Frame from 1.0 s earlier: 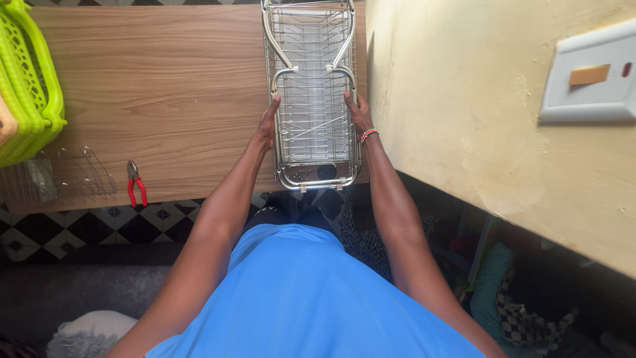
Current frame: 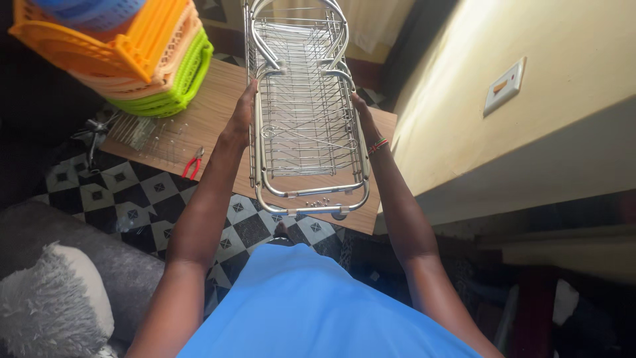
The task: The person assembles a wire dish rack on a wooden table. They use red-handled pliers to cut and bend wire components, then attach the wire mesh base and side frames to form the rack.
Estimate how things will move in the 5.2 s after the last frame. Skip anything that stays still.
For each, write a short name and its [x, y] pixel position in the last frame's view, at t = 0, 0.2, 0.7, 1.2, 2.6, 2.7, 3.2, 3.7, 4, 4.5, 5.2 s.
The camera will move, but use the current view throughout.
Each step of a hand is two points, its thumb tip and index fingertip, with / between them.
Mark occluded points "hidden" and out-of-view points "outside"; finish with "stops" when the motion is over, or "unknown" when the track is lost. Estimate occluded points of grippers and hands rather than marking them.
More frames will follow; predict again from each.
stacked chrome wire dish rack parts: [303, 104] [292, 96] [284, 78] [270, 53] [214, 33] [214, 33] [204, 63] [237, 85] [265, 89] [294, 62] [304, 29]
left hand: [254, 80]/[280, 86] [236, 73]/[258, 71] [223, 61]/[251, 60] [228, 57]/[210, 48] outside outside [141, 11]/[173, 10] [179, 59]/[200, 54] [207, 81]/[210, 42] [230, 72]/[215, 8] [237, 69]/[220, 3]
right hand: [355, 94]/[339, 101] [346, 80]/[332, 85] [341, 55]/[318, 71] [330, 25]/[302, 44] [285, 23]/[263, 14] [281, 32]/[265, 21] [228, 82]/[261, 76] [280, 104]/[289, 99] [312, 103]/[315, 85] [355, 82]/[371, 27] [376, 61]/outside

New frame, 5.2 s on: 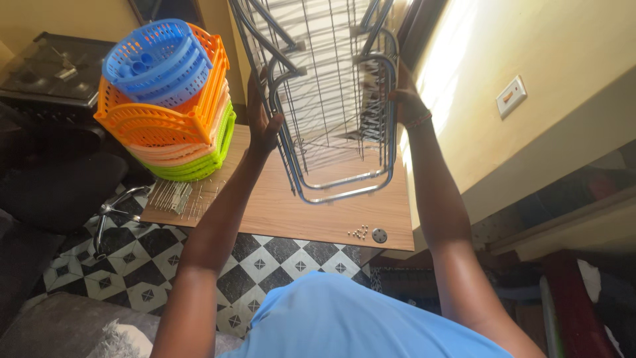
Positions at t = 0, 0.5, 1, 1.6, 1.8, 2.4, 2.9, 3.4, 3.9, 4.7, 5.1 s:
stacked chrome wire dish rack parts: [326, 80] [310, 119] [310, 122] [293, 124] [292, 131] [340, 169] [382, 184] [382, 187] [385, 182] [392, 182] [395, 178]
left hand: [280, 116]/[259, 71] [272, 128]/[266, 105] [287, 98]/[268, 85] [270, 103]/[262, 92] [251, 126]/[255, 112] [309, 163]/[310, 157] [359, 177]/[358, 176] [362, 179]/[361, 179] [365, 179]/[356, 180] [374, 185]/[364, 184] [376, 191]/[361, 189]
right hand: [387, 93]/[381, 47] [357, 121]/[343, 110] [350, 127]/[327, 121] [338, 135]/[316, 131] [334, 132]/[321, 134] [374, 175]/[367, 177] [412, 194]/[405, 193] [409, 196]/[404, 197] [407, 195]/[423, 195] [407, 204]/[411, 195] [407, 205]/[411, 195]

